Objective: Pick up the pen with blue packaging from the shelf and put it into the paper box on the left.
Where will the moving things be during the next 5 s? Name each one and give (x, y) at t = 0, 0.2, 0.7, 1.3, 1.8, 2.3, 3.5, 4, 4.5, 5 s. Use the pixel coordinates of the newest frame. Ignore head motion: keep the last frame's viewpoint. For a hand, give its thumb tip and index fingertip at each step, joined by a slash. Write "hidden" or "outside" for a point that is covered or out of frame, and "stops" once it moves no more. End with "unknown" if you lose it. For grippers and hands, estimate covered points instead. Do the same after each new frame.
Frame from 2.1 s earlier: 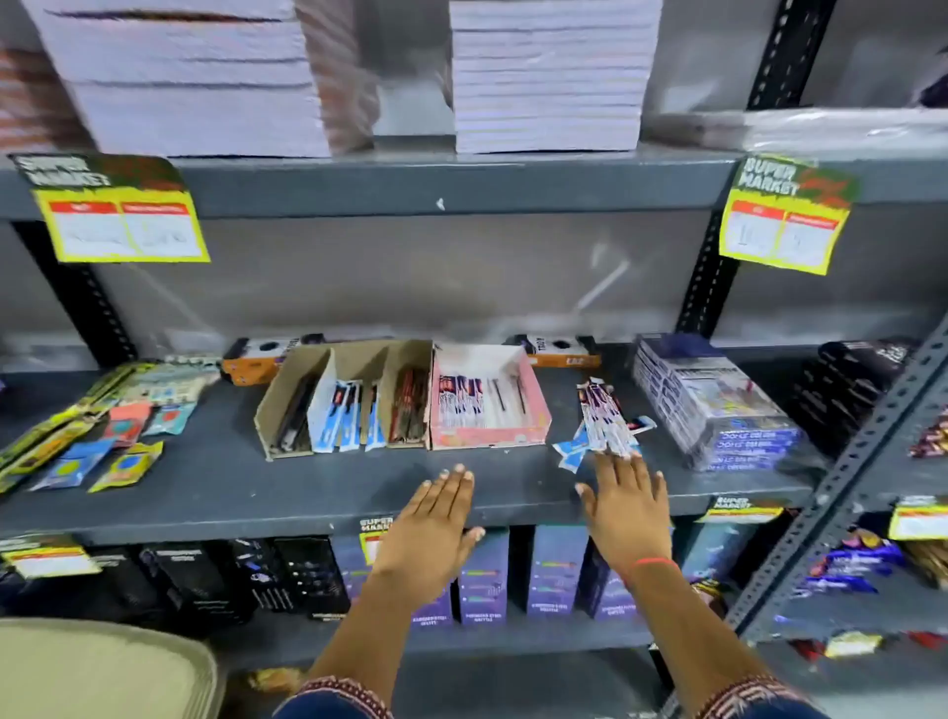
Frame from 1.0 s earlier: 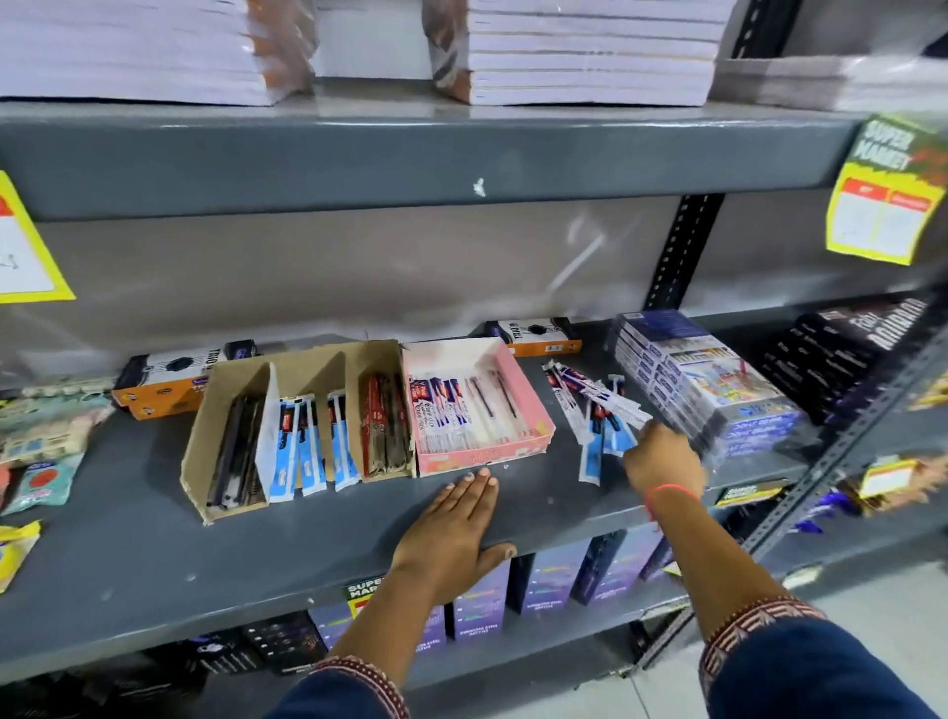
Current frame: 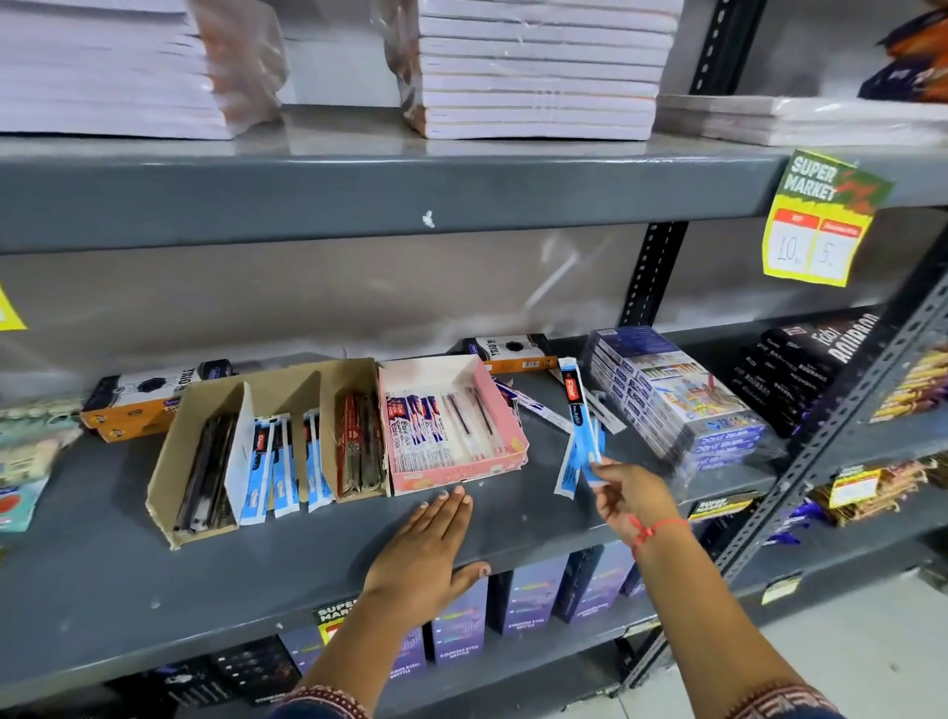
pen in blue packaging: (581, 421) (567, 425) (549, 421) (277, 438) (282, 455) (293, 460) stops
pen in blue packaging: (570, 460) (570, 460) (570, 460) (570, 460) (570, 460) (570, 460) (571, 449) (591, 424) (583, 435) (545, 439)
left hand: (487, 570)/(468, 483) (496, 561)/(464, 492) (487, 580)/(469, 489) (316, 572)/(309, 566) (312, 567)/(314, 567) (343, 572)/(325, 587) (465, 552)/(450, 481) (476, 546)/(449, 480) (469, 556)/(444, 478) (456, 563)/(428, 483)
right hand: (589, 473)/(590, 467) (563, 483)/(571, 476) (548, 480)/(558, 472) (304, 471)/(287, 461) (303, 462)/(302, 458) (456, 398)/(441, 389) (578, 462)/(586, 457) (595, 462)/(594, 433) (591, 478)/(594, 458) (550, 484)/(549, 470)

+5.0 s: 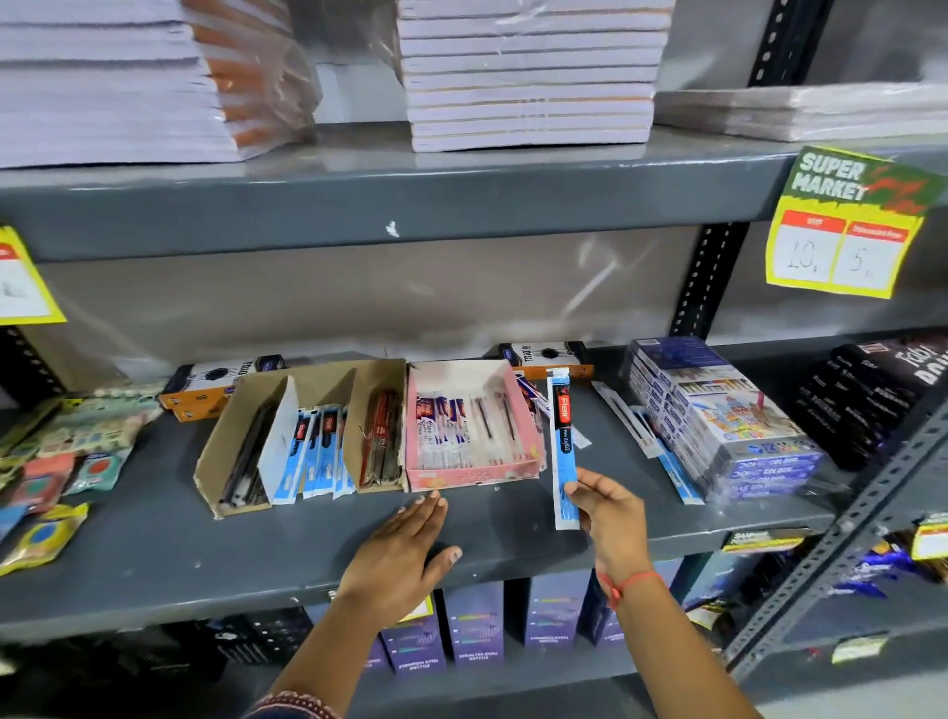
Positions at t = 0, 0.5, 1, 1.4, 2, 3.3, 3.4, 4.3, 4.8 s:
pen in blue packaging: (563, 449) (329, 449) (300, 447) (304, 450) (309, 453) (309, 453) (309, 453) (309, 453) hidden
pen in blue packaging: (671, 464) (671, 464) (671, 464) (671, 464) (671, 464) (643, 460) (657, 454) (460, 443) (303, 455)
left hand: (451, 562)/(444, 483) (285, 550)/(281, 558) (207, 551)/(224, 551) (199, 548)/(226, 545) (317, 555)/(321, 563) (469, 559)/(450, 492) (464, 563)/(453, 488) (413, 574)/(436, 497) (255, 542)/(262, 542)
right hand: (565, 496)/(561, 481) (346, 498)/(334, 483) (309, 459)/(306, 454) (313, 453)/(315, 449) (335, 453)/(334, 455) (647, 483)/(650, 486) (650, 481)/(646, 481) (451, 500)/(450, 476) (314, 479)/(301, 472)

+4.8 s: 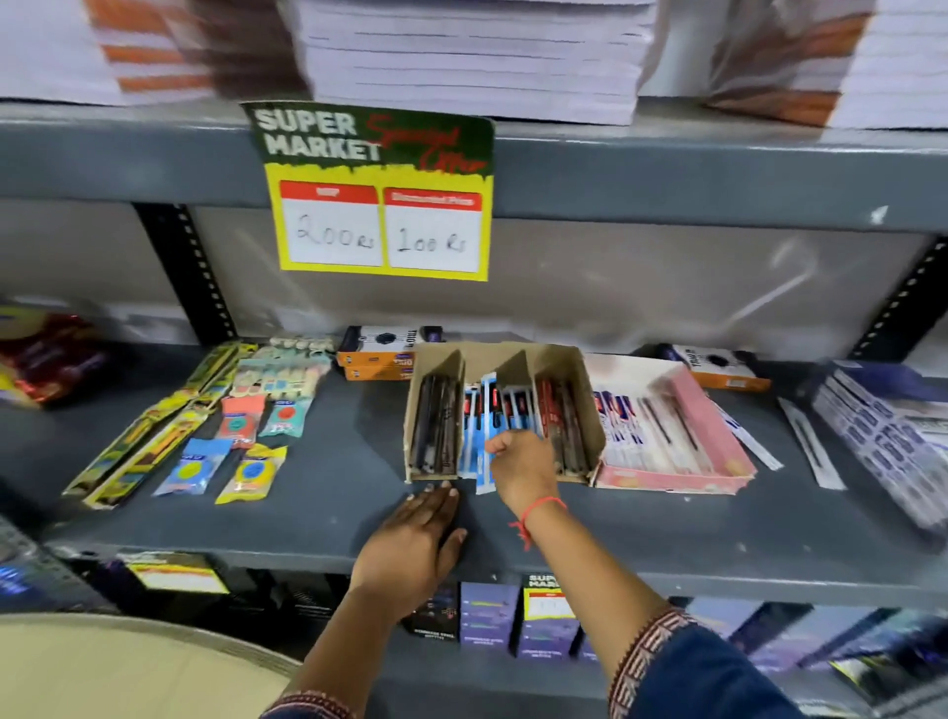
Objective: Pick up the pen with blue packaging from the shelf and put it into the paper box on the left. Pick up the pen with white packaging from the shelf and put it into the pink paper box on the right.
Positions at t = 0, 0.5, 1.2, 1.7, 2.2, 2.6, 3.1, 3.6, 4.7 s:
pen in white packaging: (747, 437) (747, 437) (747, 437) (747, 437) (732, 426) (753, 468) (778, 464) (830, 449) (642, 427)
left hand: (460, 515)/(445, 513) (452, 530)/(454, 507) (585, 537)/(559, 546) (689, 554)/(667, 492) (697, 554)/(665, 489) (686, 546)/(664, 486) (704, 568)/(672, 488) (674, 554)/(631, 553) (695, 548)/(667, 488)
right hand: (512, 460)/(490, 449) (509, 440)/(504, 430) (680, 447)/(665, 422) (792, 459)/(782, 453) (752, 451)/(754, 454) (761, 485)/(757, 500) (760, 502)/(774, 508) (784, 502)/(839, 524) (812, 466)/(810, 447)

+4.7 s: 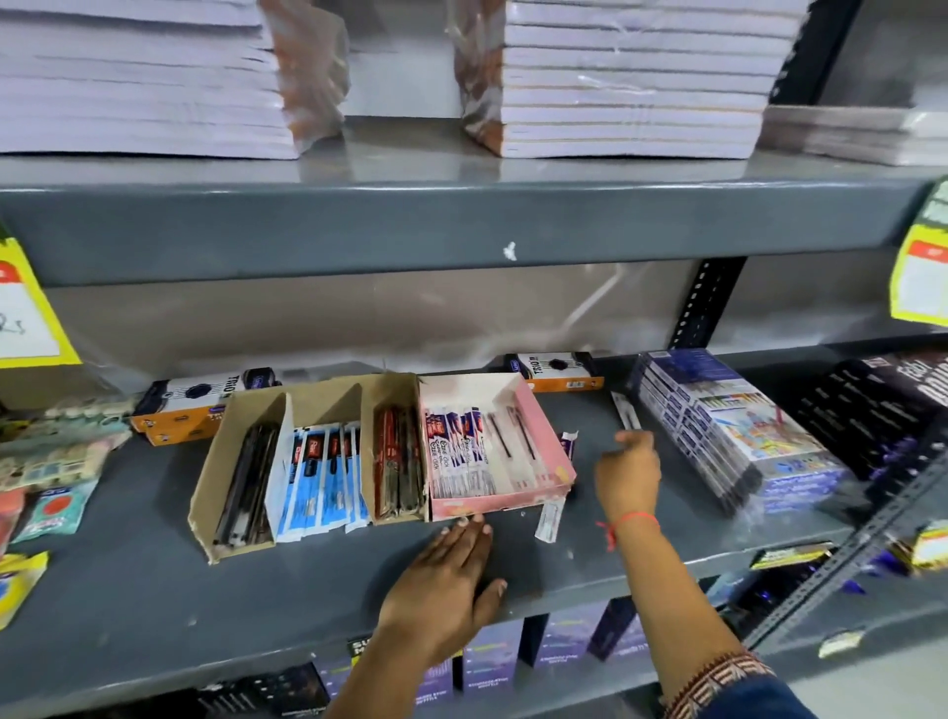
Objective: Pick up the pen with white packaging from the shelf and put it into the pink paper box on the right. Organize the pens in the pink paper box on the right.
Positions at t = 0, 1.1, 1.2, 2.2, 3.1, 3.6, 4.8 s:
pen in white packaging: (555, 492) (594, 450) (586, 439) (460, 454) stops
pen in white packaging: (628, 418) (628, 418) (628, 418) (628, 422) (575, 454) (480, 445) (488, 451)
left hand: (512, 571)/(495, 509) (497, 574)/(475, 590) (497, 582)/(471, 597) (511, 588)/(494, 509) (501, 595)/(491, 509) (494, 560)/(480, 568) (493, 558)/(480, 559)
right hand: (617, 461)/(618, 441) (587, 494)/(594, 490) (579, 484)/(584, 479) (624, 451)/(636, 439) (578, 499)/(573, 482) (497, 458)/(477, 445) (528, 448)/(525, 439)

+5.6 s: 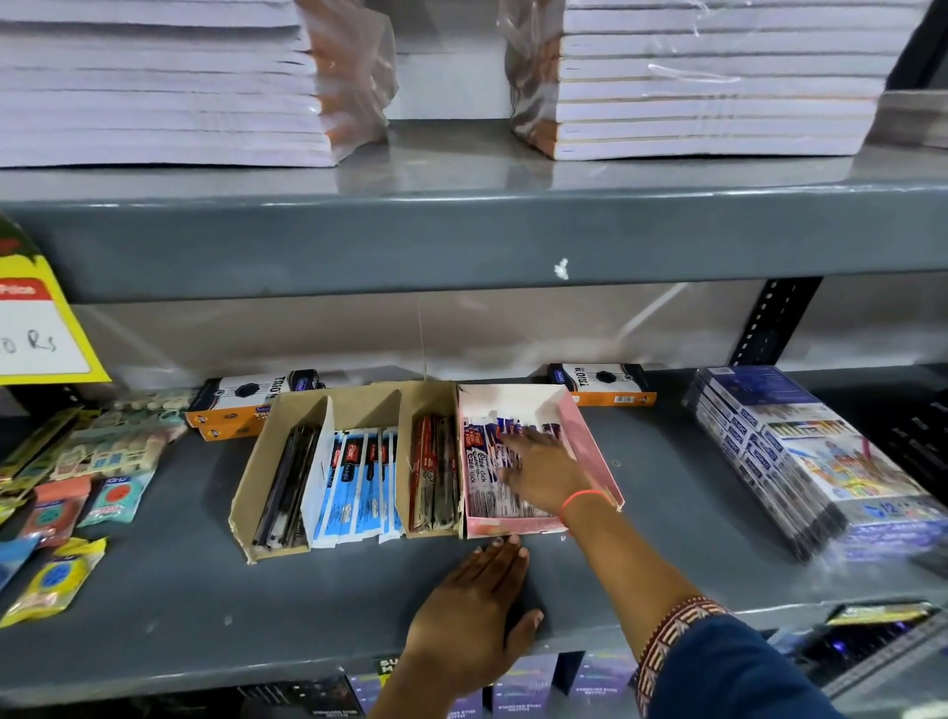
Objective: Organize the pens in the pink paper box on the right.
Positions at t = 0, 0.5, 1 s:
left hand: (529, 589)/(512, 585) (547, 595)/(529, 540) (536, 595)/(518, 580)
right hand: (504, 470)/(502, 435) (525, 494)/(533, 459) (522, 498)/(524, 446)

